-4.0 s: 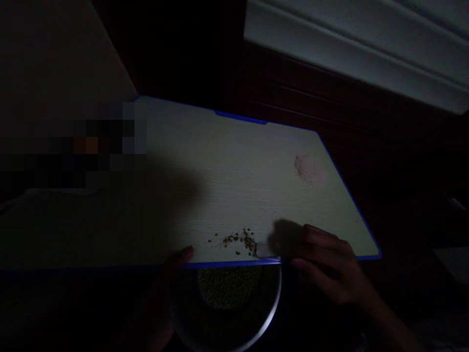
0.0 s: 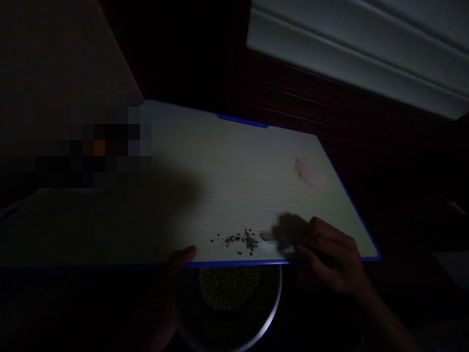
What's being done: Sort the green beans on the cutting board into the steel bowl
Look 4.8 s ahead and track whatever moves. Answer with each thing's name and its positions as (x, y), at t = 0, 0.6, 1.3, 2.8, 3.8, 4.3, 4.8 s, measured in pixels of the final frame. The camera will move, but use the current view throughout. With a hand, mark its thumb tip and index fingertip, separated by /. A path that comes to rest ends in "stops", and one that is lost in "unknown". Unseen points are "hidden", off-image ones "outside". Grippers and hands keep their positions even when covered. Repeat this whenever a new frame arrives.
small metal spoon: (277, 241) (283, 245) (271, 237) (263, 245) (274, 223) (271, 239) (271, 253)
right hand: (300, 249)/(294, 249) (304, 250)/(300, 254) (290, 250)/(285, 251) (286, 257)/(279, 260) (294, 236)/(290, 240) (293, 249)/(289, 253) (293, 260)/(285, 261)

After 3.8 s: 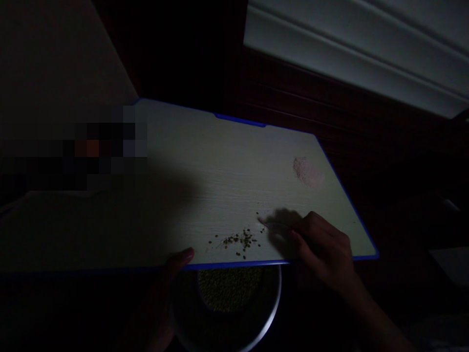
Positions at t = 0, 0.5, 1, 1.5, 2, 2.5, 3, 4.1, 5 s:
small metal spoon: (273, 224) (270, 240) (270, 253) (274, 255) (268, 258) (269, 235) (262, 216) (264, 235) (272, 237)
right hand: (293, 237)/(289, 240) (292, 249)/(288, 254) (293, 261)/(284, 262) (297, 262)/(289, 265) (294, 266)/(286, 270) (291, 244)/(288, 252) (282, 226)/(276, 227) (287, 241)/(283, 245) (294, 250)/(293, 254)

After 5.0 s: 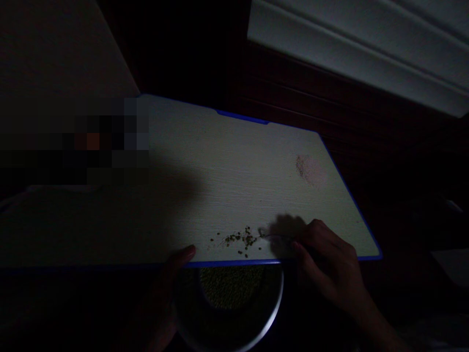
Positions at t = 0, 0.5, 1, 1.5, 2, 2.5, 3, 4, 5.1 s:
small metal spoon: (275, 236) (274, 223) (272, 224) (271, 236) (273, 242) (276, 251) (272, 250) (270, 250) (270, 227)
right hand: (297, 249)/(297, 254) (295, 236)/(291, 238) (294, 237)/(288, 239) (295, 245)/(290, 249) (296, 252)/(293, 258) (299, 259)/(294, 261) (295, 258)/(294, 262) (294, 260)/(289, 262) (291, 238)/(289, 243)

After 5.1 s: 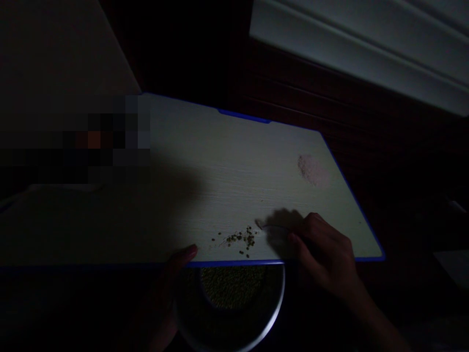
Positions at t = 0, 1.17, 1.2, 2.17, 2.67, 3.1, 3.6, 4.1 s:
small metal spoon: (271, 227) (269, 238) (269, 239) (269, 254) (272, 254) (268, 257) (262, 255) (253, 250)
right hand: (293, 239)/(291, 243) (291, 247)/(287, 253) (291, 247)/(287, 253) (292, 258)/(287, 263) (295, 260)/(290, 264) (292, 262)/(287, 266) (283, 262)/(278, 265) (276, 260)/(272, 265)

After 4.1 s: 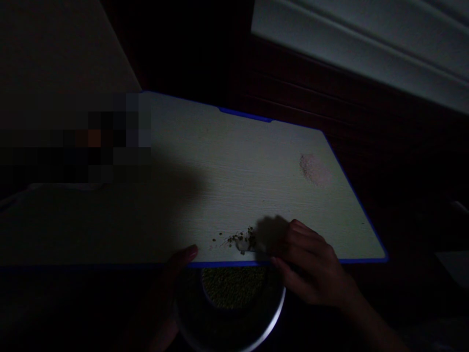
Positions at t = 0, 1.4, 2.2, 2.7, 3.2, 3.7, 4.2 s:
small metal spoon: (254, 251) (265, 234) (261, 228) (275, 246) (268, 241) (276, 252) (271, 255)
left hand: (199, 260)/(197, 249) (187, 267)/(190, 255) stops
right hand: (277, 261)/(274, 266) (283, 248)/(280, 252) (283, 238)/(279, 242) (298, 255)/(297, 261) (289, 251)/(287, 255) (301, 259)/(297, 263) (294, 263)/(288, 266)

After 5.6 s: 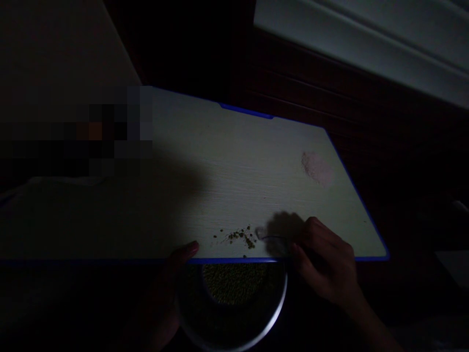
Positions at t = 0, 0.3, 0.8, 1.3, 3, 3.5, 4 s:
small metal spoon: (273, 237) (267, 241) (266, 252) (267, 254) (264, 252) (263, 253) (257, 253)
right hand: (294, 248)/(292, 254) (289, 250)/(286, 255) (288, 260)/(283, 262) (290, 262)/(285, 265) (288, 259)/(281, 264) (286, 261)/(279, 267) (279, 262)/(277, 268)

